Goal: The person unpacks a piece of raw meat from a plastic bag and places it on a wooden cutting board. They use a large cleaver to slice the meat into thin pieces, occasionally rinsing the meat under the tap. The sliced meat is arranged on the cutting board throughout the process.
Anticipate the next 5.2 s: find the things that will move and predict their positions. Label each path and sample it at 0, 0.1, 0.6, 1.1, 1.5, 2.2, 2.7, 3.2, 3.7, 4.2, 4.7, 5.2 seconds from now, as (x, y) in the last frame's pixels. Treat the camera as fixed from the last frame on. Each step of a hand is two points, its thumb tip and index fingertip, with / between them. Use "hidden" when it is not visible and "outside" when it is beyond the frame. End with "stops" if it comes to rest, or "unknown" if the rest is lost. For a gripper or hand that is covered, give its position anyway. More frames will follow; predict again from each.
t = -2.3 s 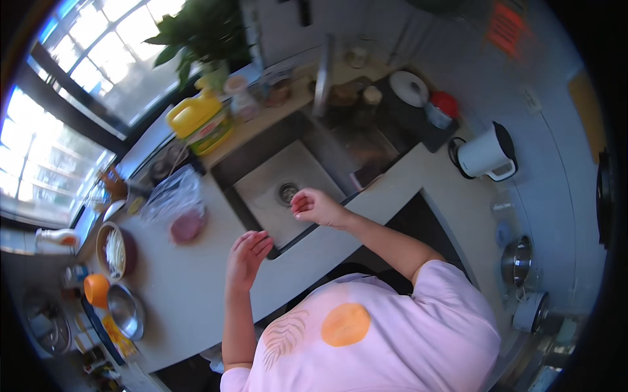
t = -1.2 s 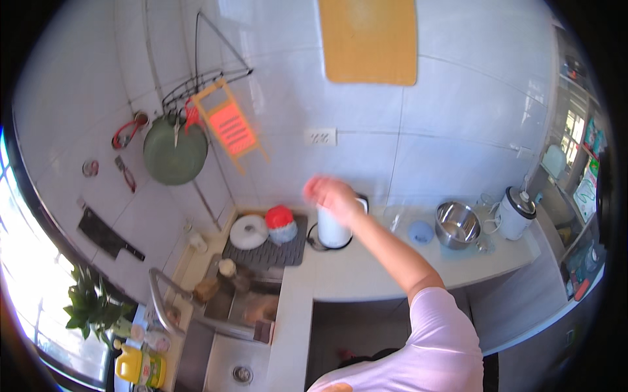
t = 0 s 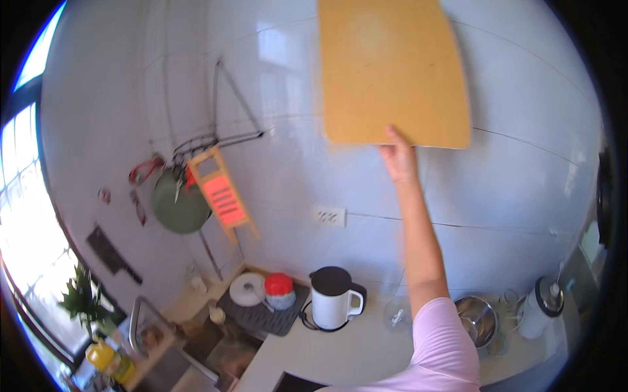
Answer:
wooden cutting board: (392, 69) (379, 91) (162, 319) hidden hidden outside hidden hidden hidden hidden hidden hidden
black cleaver: (110, 255) (110, 255) (110, 255) (110, 255) (110, 255) (110, 255) (121, 247) (101, 243) outside outside hidden hidden
right hand: (390, 127)/(390, 120) (390, 138)/(389, 130) (277, 308)/(260, 288) outside outside (119, 288)/(122, 285) (137, 268)/(143, 260) (124, 264)/(126, 261) outside outside outside/(122, 387) outside

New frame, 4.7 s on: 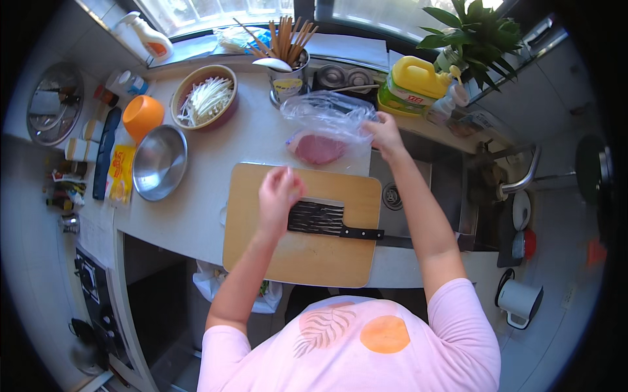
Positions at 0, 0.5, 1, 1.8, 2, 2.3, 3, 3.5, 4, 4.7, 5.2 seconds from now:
clear plastic bag: (329, 120) (327, 149) (316, 140) (321, 153) (327, 149) (338, 146) (334, 164) (341, 155) (335, 163) (333, 151) (343, 138)
piece of raw pork: (318, 148) (318, 148) (318, 148) (314, 153) (322, 151) (330, 142) (326, 158) (347, 141) (359, 158) (417, 150) (415, 197)
left hand: (288, 170)/(292, 170) (283, 155)/(296, 160) (260, 137)/(278, 135) (289, 140)/(292, 143) (294, 136)/(297, 139) (295, 121)/(300, 122) (303, 131)/(309, 127) (278, 129)/(279, 126) (266, 123)/(257, 122) (295, 137)/(278, 129) (377, 208)/(370, 195)
right hand: (362, 122)/(369, 116) (383, 143)/(380, 137) (348, 141)/(343, 142) (348, 161)/(339, 159) (348, 150)/(340, 141) (348, 148)/(344, 135) (337, 158)/(334, 153) (352, 150)/(352, 139) (370, 173)/(367, 151) (438, 160)/(431, 146) (434, 210)/(428, 190)

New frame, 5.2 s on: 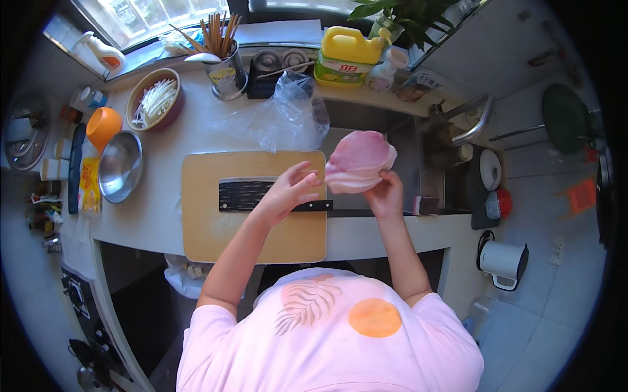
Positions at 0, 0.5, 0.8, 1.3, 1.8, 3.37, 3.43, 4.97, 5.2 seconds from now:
black cleaver: (255, 196) (255, 196) (255, 196) (257, 199) (329, 173) (279, 201) (280, 200) (254, 179) (246, 173)
piece of raw pork: (359, 162) (297, 209) (269, 215) (217, 232) (283, 196) (292, 203) (292, 202) (293, 197) (293, 193)
left hand: (315, 175)/(312, 165) (293, 226)/(296, 199) (272, 232)/(261, 211) (223, 248)/(210, 241) (288, 223)/(285, 205) (279, 209)/(271, 200) (279, 208)/(271, 199) (276, 203)/(270, 202) (276, 202)/(270, 201)
right hand: (381, 172)/(374, 154) (320, 205)/(306, 181) (306, 192)/(304, 178) (299, 212)/(291, 195) (353, 218)/(348, 206) (320, 230)/(322, 230) (321, 230)/(323, 230) (285, 204)/(297, 214) (281, 192)/(288, 196)

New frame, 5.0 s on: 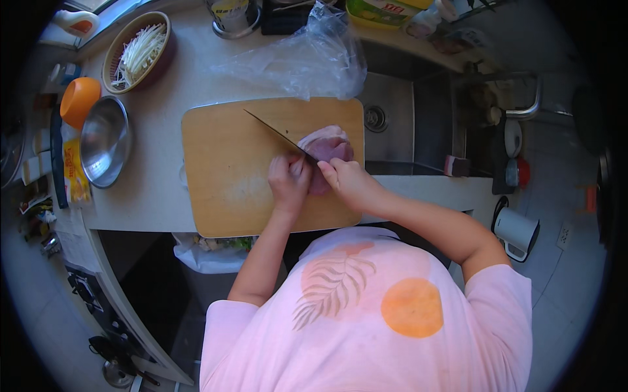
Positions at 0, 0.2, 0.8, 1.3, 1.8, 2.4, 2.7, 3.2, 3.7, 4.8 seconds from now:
black cleaver: (283, 136) (275, 128) (327, 166) (304, 156) (324, 172) (336, 162) (340, 168) (357, 137) (312, 174) (320, 163)
left hand: (303, 160)/(295, 159) (303, 159)/(297, 159) (330, 190)/(331, 178) (322, 187)/(322, 175) (320, 186)/(319, 172) (318, 190)/(322, 174) (312, 192)/(318, 172) (315, 174)/(305, 164) (317, 185)/(306, 174) (326, 182)/(317, 167)
right hand: (320, 164)/(330, 174) (316, 151)/(320, 153) (367, 203)/(361, 196) (346, 187)/(342, 181) (360, 197)/(356, 192) (378, 185)/(374, 194) (379, 199)/(371, 204) (399, 182)/(382, 189) (371, 203)/(367, 191) (366, 186)/(362, 179)

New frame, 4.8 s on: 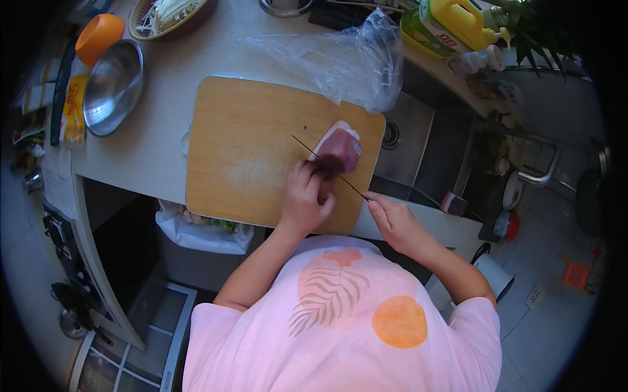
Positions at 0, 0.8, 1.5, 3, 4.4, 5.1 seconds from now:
black cleaver: (331, 170) (330, 156) (321, 172) (317, 136) (384, 182) (335, 190)
piece of raw pork: (334, 155) (334, 154) (333, 154) (324, 160) (310, 162) (328, 166)
left hand: (330, 189)/(326, 172) (317, 177)/(310, 167) (320, 184)/(316, 173) (312, 184)/(303, 179) (297, 166)/(288, 166) (307, 192)/(302, 171)
right hand: (371, 206)/(367, 196) (364, 194)/(362, 191) (359, 209)/(358, 197) (352, 185)/(348, 172) (402, 236)/(397, 224) (361, 235)/(358, 222)

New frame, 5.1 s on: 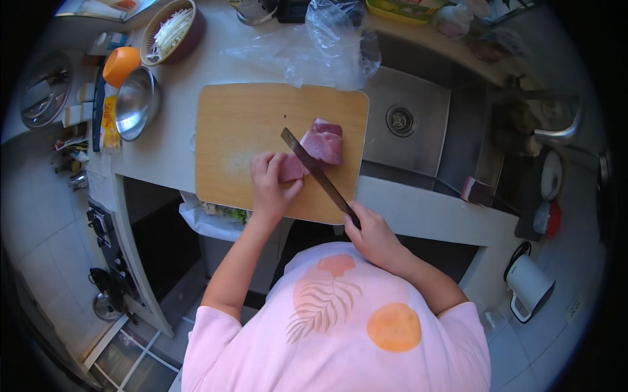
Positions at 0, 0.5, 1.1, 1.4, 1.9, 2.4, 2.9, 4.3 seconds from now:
black cleaver: (317, 172) (292, 149) (302, 163) (296, 164) (312, 182) (281, 168) (296, 140) (291, 177)
piece of raw pork: (313, 151) (313, 151) (311, 155) (311, 157) (311, 165) (311, 168) (295, 172) (313, 154)
left hand: (295, 177)/(284, 156) (299, 183)/(286, 161) (289, 182)/(269, 169) (292, 185)/(275, 164) (294, 195)/(282, 183) (300, 196)/(283, 190) (288, 201)/(278, 180) (308, 180)/(280, 171)
right hand: (346, 219)/(346, 207) (325, 191)/(324, 181) (334, 208)/(336, 204) (328, 209)/(329, 199) (349, 219)/(346, 207) (325, 200)/(318, 184) (326, 185)/(326, 180) (356, 194)/(342, 178)

